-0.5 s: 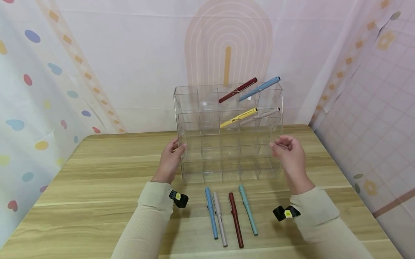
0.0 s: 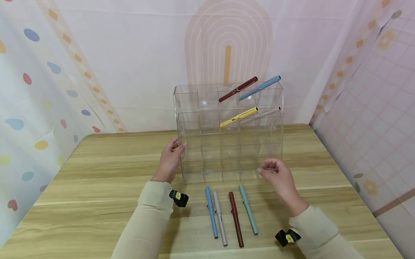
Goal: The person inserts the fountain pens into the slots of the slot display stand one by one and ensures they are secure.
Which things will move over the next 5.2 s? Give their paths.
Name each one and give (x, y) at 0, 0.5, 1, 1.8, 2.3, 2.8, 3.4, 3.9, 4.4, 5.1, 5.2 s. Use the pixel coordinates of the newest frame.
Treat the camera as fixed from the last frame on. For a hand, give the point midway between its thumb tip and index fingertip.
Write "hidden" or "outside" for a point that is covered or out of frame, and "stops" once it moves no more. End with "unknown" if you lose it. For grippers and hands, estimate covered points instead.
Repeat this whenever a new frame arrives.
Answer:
mint green fountain pen: (249, 209) (249, 209) (249, 209) (249, 209) (249, 209) (248, 209) (250, 205) (255, 186) (256, 171) (254, 144) (254, 143)
right hand: (252, 166) (240, 180) (233, 186) (229, 188) (229, 190) (229, 188) (236, 182) (247, 162) (255, 151) (261, 132) (261, 131)

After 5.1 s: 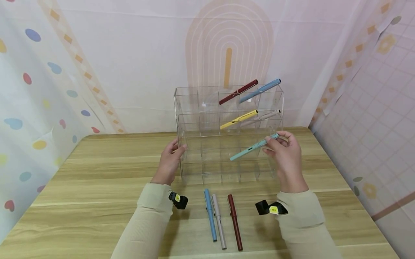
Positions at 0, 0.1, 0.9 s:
mint green fountain pen: (254, 147) (254, 145) (248, 137)

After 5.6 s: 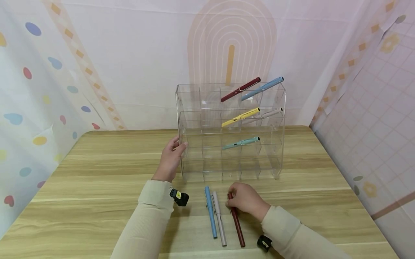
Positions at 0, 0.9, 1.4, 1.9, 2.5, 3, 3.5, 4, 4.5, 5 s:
dark red fountain pen: (237, 219) (238, 219) (241, 212) (249, 190) (267, 164) (279, 146) (283, 136) (278, 137) (270, 138) (265, 141)
right hand: (217, 199) (219, 196) (226, 186) (241, 166) (268, 146) (285, 135) (291, 127) (281, 131) (272, 134) (267, 135)

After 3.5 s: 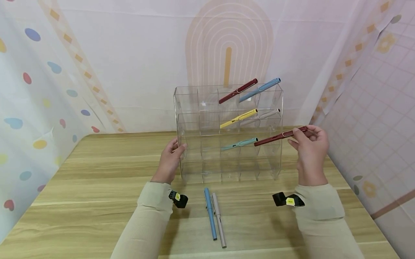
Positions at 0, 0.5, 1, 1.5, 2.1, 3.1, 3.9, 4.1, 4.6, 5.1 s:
dark red fountain pen: (281, 136) (276, 137) (268, 139) (263, 141) (261, 143) stops
right hand: (289, 128) (279, 131) (271, 135) (265, 136) (262, 138) (265, 139) (247, 167) (238, 174) (220, 186) (210, 193)

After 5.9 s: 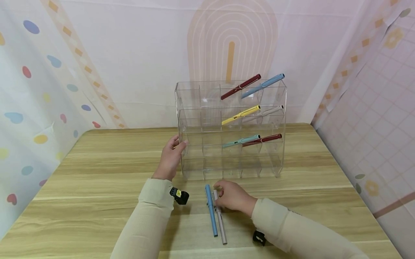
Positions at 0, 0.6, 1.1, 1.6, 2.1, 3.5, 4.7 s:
pale pinkish-gray fountain pen: (220, 217) (221, 217) (224, 217) (226, 213) (230, 202) (250, 157) (242, 161)
right hand: (205, 195) (204, 196) (206, 198) (209, 191) (220, 175) (256, 148) (243, 156)

